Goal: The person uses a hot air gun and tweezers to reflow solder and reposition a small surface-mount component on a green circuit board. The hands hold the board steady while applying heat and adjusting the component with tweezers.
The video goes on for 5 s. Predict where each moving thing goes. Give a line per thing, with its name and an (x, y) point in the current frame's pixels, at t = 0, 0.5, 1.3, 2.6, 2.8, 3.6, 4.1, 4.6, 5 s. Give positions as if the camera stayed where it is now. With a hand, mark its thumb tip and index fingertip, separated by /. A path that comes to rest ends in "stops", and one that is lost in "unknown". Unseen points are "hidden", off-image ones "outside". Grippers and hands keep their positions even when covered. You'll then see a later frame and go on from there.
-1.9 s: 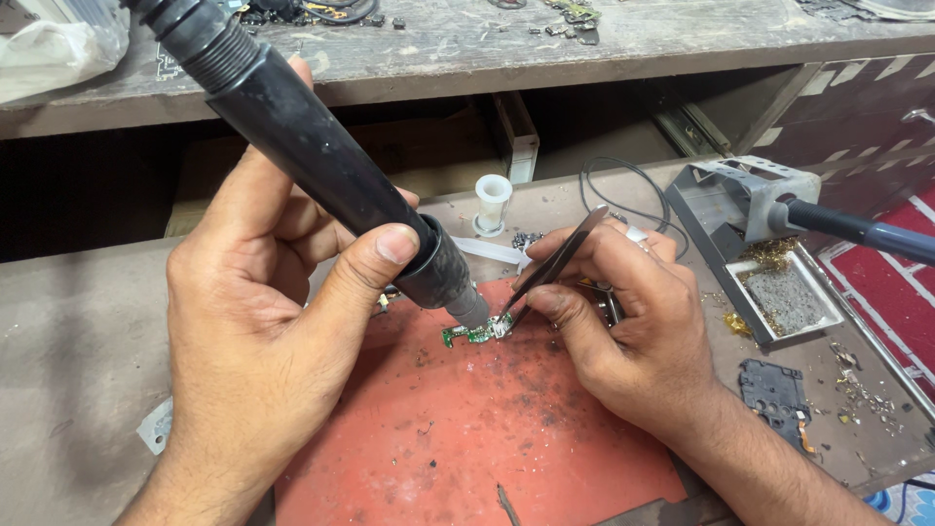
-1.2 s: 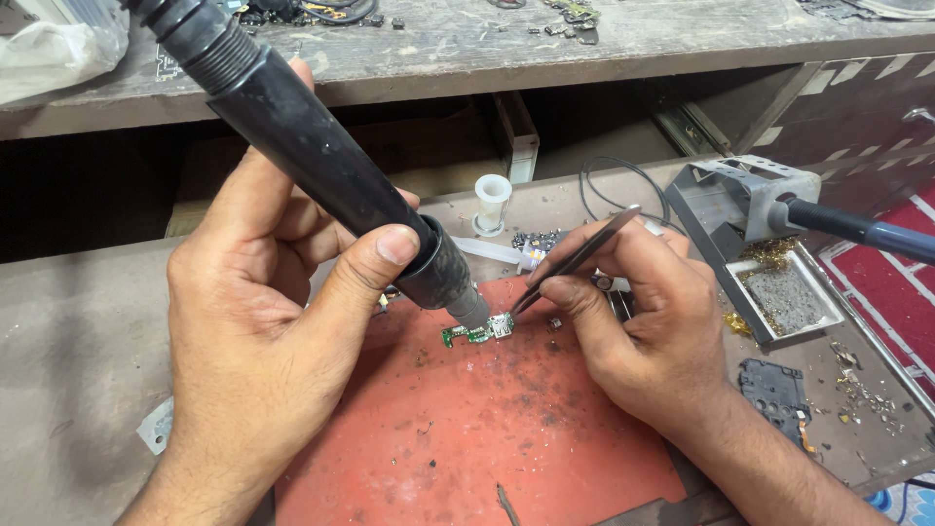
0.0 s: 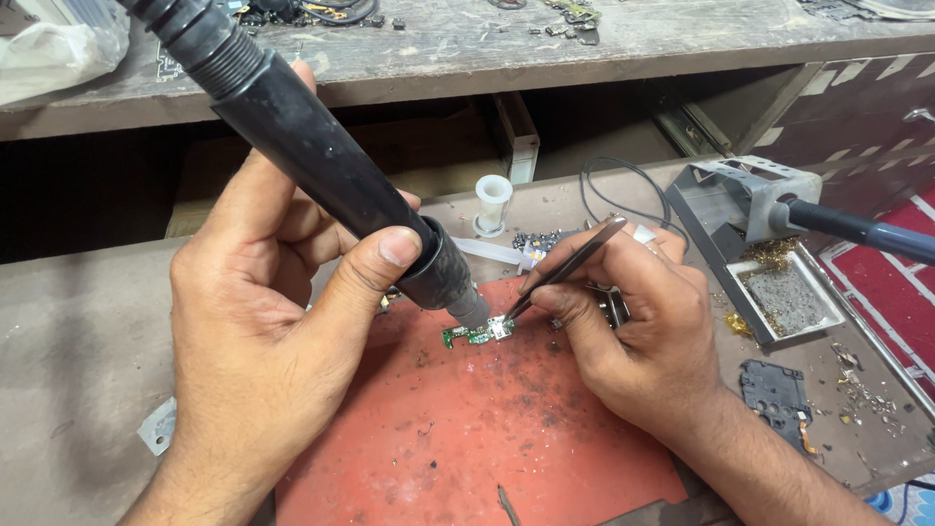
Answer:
black hot air gun: (327, 167) (323, 166) (320, 165) (309, 160) (304, 159) (285, 156) (292, 159) (300, 162) (313, 172)
black tweezers: (567, 266) (565, 267) (566, 266) (566, 250) (566, 251) (547, 296) (558, 294) (544, 296) (547, 295)
left hand: (400, 238)/(306, 78) (404, 234)/(304, 75) (401, 236)/(296, 76) (398, 236)/(286, 72) (393, 232)/(282, 73) (377, 228)/(278, 67) (389, 232)/(284, 65) (392, 233)/(292, 71) (403, 255)/(308, 82)
right hand: (549, 285)/(549, 279) (547, 287)/(550, 278) (548, 286)/(548, 280) (555, 266)/(556, 252) (554, 273)/(557, 254) (537, 327)/(537, 311) (548, 319)/(547, 305) (533, 320)/(530, 302) (529, 321)/(533, 306)

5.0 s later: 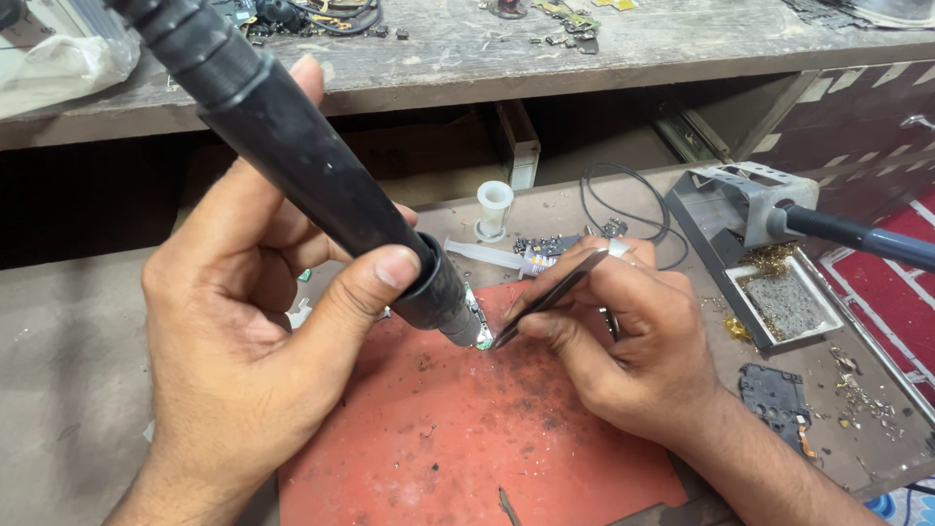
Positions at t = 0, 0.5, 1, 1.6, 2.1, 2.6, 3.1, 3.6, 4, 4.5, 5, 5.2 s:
black hot air gun: (317, 172) (337, 187) (345, 191) (338, 190) (328, 186) (339, 189) (321, 180) (322, 182) (314, 178) (307, 175) (327, 187) (335, 190)
black tweezers: (551, 295) (564, 279) (561, 280) (560, 280) (558, 281) (552, 285) stops
left hand: (407, 256)/(312, 82) (427, 268)/(337, 90) (429, 277)/(346, 93) (425, 275)/(340, 90) (417, 272)/(328, 93) (427, 275)/(340, 90) (419, 265)/(323, 75) (415, 269)/(320, 79) (410, 266)/(314, 75) (407, 264)/(305, 76) (420, 272)/(326, 84) (422, 275)/(336, 93)
right hand: (533, 322)/(537, 306) (540, 298)/(549, 280) (538, 301)/(546, 280) (535, 298)/(544, 282) (534, 303)/(543, 290) (530, 309)/(539, 292) (528, 309)/(537, 294) (527, 308)/(537, 296) (528, 307)/(535, 290) (528, 312)/(536, 298) stops

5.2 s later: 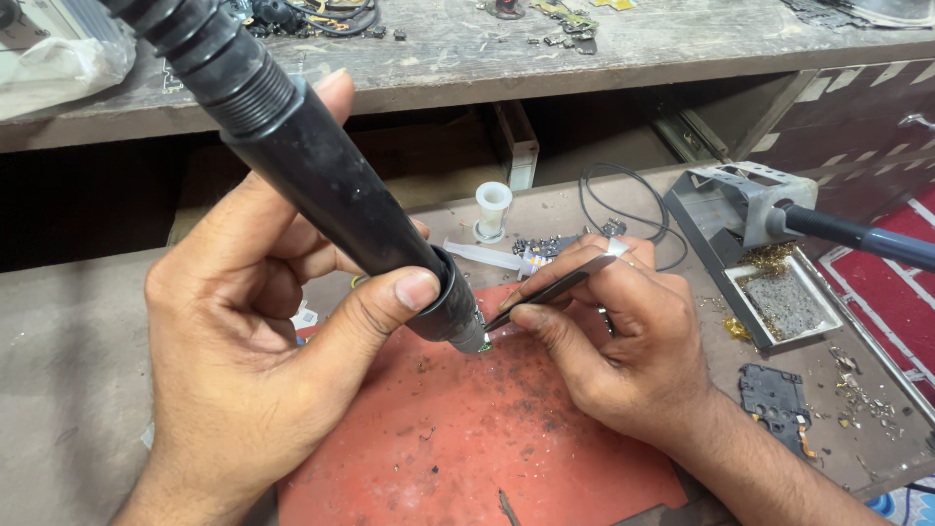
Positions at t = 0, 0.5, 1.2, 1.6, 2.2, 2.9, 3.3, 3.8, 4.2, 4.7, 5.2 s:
black hot air gun: (336, 191) (319, 185) (325, 191) (326, 191) (321, 188) (312, 180) (325, 190) (325, 184) (304, 171) (319, 175) (321, 178)
left hand: (423, 276)/(337, 94) (413, 275)/(319, 86) (417, 275)/(328, 92) (416, 276)/(327, 92) (411, 274)/(324, 92) (406, 270)/(312, 83) (416, 277)/(329, 91) (418, 272)/(329, 84) (406, 255)/(305, 68) (416, 260)/(320, 78) (413, 261)/(320, 75)

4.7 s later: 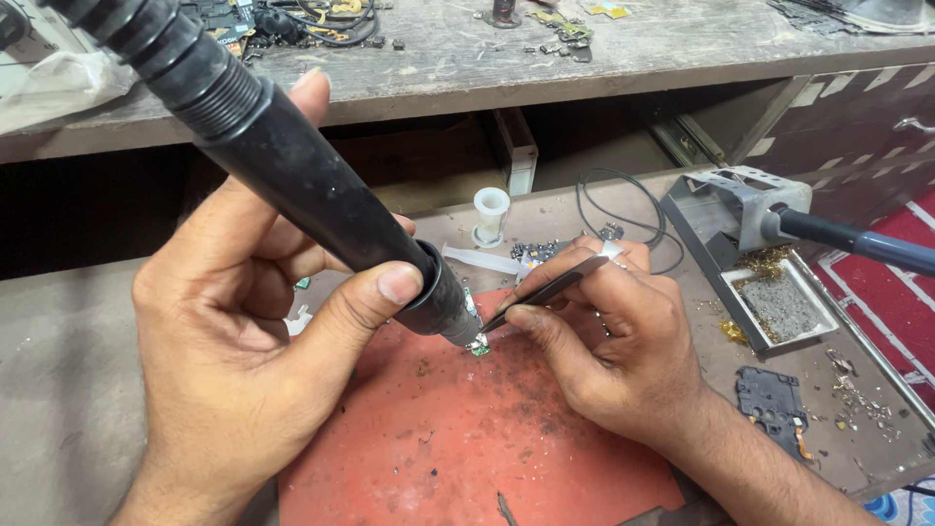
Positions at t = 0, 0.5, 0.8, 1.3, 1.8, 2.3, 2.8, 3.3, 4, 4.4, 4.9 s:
black hot air gun: (313, 187) (314, 190) (317, 186) (297, 182) (267, 172) (286, 176) (261, 169) (251, 167) stops
black tweezers: (546, 291) (547, 291) (549, 291) (546, 288) (545, 287) (545, 287) (564, 275) (550, 280) (552, 277) (560, 274) (557, 271)
left hand: (408, 269)/(313, 93) (406, 270)/(313, 90) (406, 270)/(313, 90) (402, 260)/(297, 73) (383, 252)/(267, 73) (395, 259)/(285, 74) (374, 242)/(264, 63) (368, 247)/(250, 66) stops
right hand: (522, 312)/(525, 299) (524, 313)/(534, 302) (525, 312)/(538, 301) (524, 309)/(534, 294) (523, 314)/(535, 299) (523, 313)/(536, 302) (538, 293)/(549, 273) (529, 293)/(530, 285) (530, 290)/(535, 282) (556, 285)/(542, 278) (538, 287)/(541, 274)

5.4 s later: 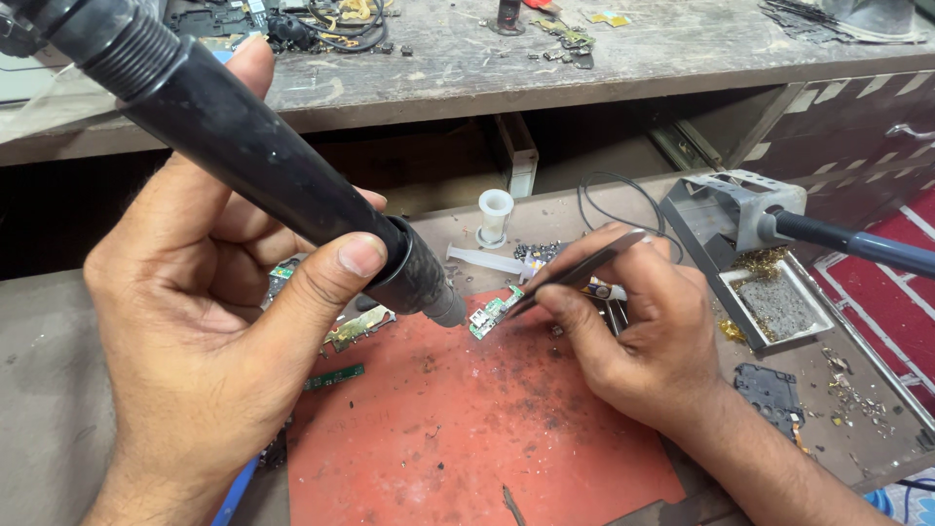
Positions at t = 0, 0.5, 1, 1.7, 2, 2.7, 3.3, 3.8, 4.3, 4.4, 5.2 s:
black hot air gun: (260, 161) (261, 160) (265, 159) (339, 184) stops
black tweezers: (573, 273) (544, 271) (564, 266) stops
left hand: (374, 234)/(258, 55) (376, 236)/(260, 56) (379, 238)/(263, 51) (426, 254)/(319, 91) (428, 258)/(322, 89) (421, 257)/(314, 88) (430, 257)/(323, 87) stops
right hand: (551, 286)/(558, 270) (534, 286)/(534, 280) (548, 278)/(550, 268) (553, 272)/(551, 266) (550, 276)/(554, 266) (547, 279)/(548, 272) stops

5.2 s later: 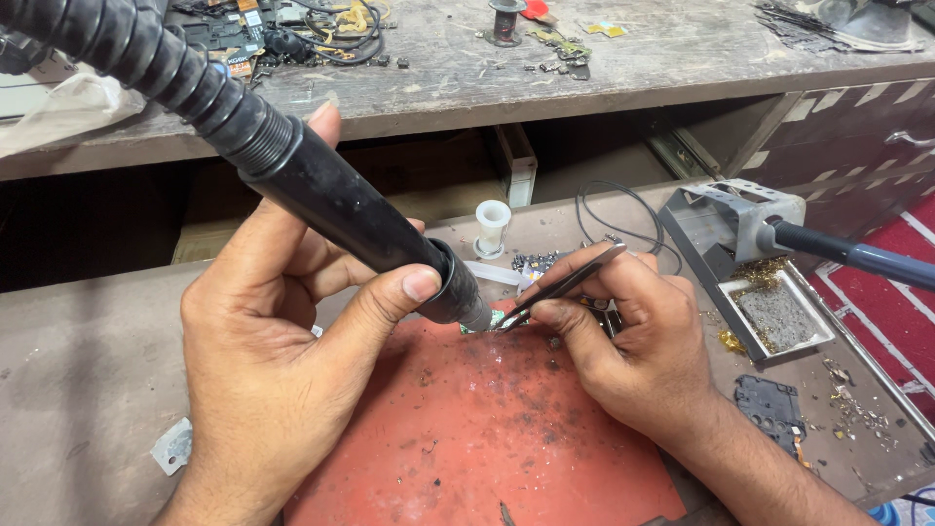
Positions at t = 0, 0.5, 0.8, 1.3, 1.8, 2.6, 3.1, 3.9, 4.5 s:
left hand: (426, 274)/(328, 114) (424, 275)/(324, 113) (426, 275)/(327, 113) (426, 275)/(328, 114) (424, 277)/(326, 116) (422, 274)/(323, 113) (424, 275)/(327, 119) (416, 282)/(319, 136) (430, 273)/(331, 115)
right hand: (545, 301)/(545, 288) (544, 302)/(547, 288) (544, 294)/(546, 285) (543, 298)/(545, 289) (545, 295)/(548, 289) (537, 291)/(539, 280) (545, 286)/(546, 280) (554, 291)/(560, 276) (551, 299)/(555, 284)

